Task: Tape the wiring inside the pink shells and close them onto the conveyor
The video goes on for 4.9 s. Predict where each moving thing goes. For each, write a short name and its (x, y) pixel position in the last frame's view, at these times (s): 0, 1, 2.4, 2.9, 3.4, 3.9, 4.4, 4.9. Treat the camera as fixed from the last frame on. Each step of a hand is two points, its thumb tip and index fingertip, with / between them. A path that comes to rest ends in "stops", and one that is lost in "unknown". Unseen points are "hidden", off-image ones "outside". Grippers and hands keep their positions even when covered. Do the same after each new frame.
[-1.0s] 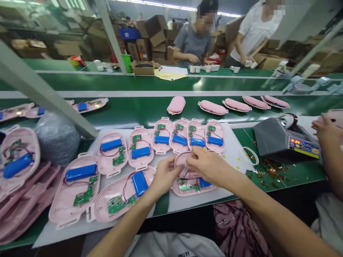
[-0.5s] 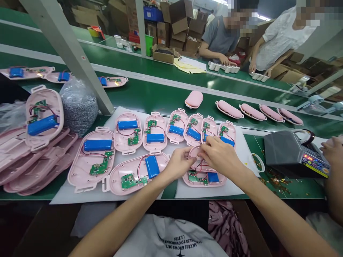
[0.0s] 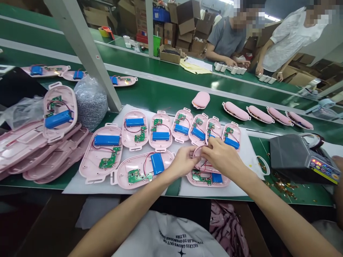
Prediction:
pink lid with red wires: (203, 158) (211, 171) hidden (188, 95) stops
pink base shell with battery and board: (208, 179) (219, 168) hidden (187, 101) stops
pink lid with red wires: hidden hidden hidden hidden (276, 213) (218, 167) (224, 148) (209, 145)
pink base shell with battery and board: (121, 81) (121, 81) hidden (192, 159) (210, 160) (207, 155) (213, 162) (212, 169)
left hand: (203, 159)/(208, 155) (203, 183)/(203, 161) unknown
right hand: (204, 151)/(207, 154) (221, 194)/(218, 190) unknown

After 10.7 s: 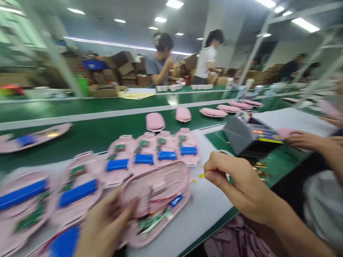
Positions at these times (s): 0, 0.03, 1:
pink lid with red wires: (157, 191) (157, 191) (145, 206)
small yellow tape piece: (202, 176) (190, 185) (135, 206)
right hand: (204, 177)/(207, 185) (192, 183)/(196, 191) (140, 193)/(145, 193)

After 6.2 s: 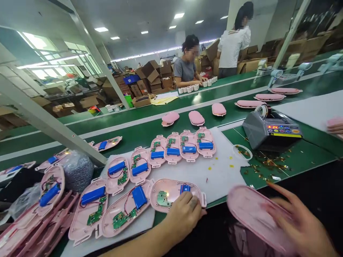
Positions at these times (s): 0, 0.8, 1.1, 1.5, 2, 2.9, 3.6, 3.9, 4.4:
pink lid with red wires: hidden (186, 172) (178, 173) (159, 176) (154, 174) (165, 185) (165, 191) stops
pink base shell with battery and board: (176, 196) (170, 209) (166, 216) stops
left hand: (199, 210)/(196, 214) (147, 194)/(148, 183) (141, 203)/(145, 200) (146, 204)/(152, 195) (150, 184)/(145, 175) (164, 190)/(161, 181) (162, 193)/(165, 180) (162, 195)/(166, 184) (161, 194)/(165, 184)

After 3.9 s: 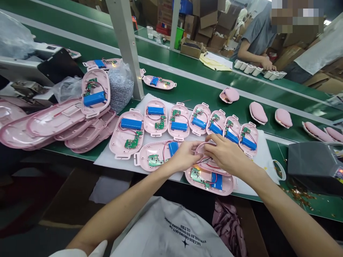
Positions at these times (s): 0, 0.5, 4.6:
pink lid with red wires: (210, 154) (211, 154) (234, 88)
pink base shell with battery and board: (159, 83) (159, 83) (222, 162)
left hand: (204, 157)/(213, 150) (206, 156)/(213, 150) (217, 161)/(219, 157)
right hand: (210, 151)/(208, 154) (214, 151)/(211, 154) (304, 220)/(290, 212)

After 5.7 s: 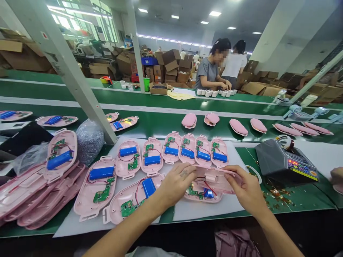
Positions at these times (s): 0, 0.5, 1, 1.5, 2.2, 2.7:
pink lid with red wires: (213, 178) (220, 168) (227, 178) (207, 174) hidden hidden
left hand: (193, 178)/(196, 179) (200, 186)/(206, 188) (190, 177)/(193, 180) (194, 173)/(190, 162) unknown
right hand: (225, 174)/(222, 170) (233, 168)/(227, 163) (240, 173)/(237, 170) (216, 167)/(215, 162) (288, 163)/(285, 155) (313, 172)/(299, 170)

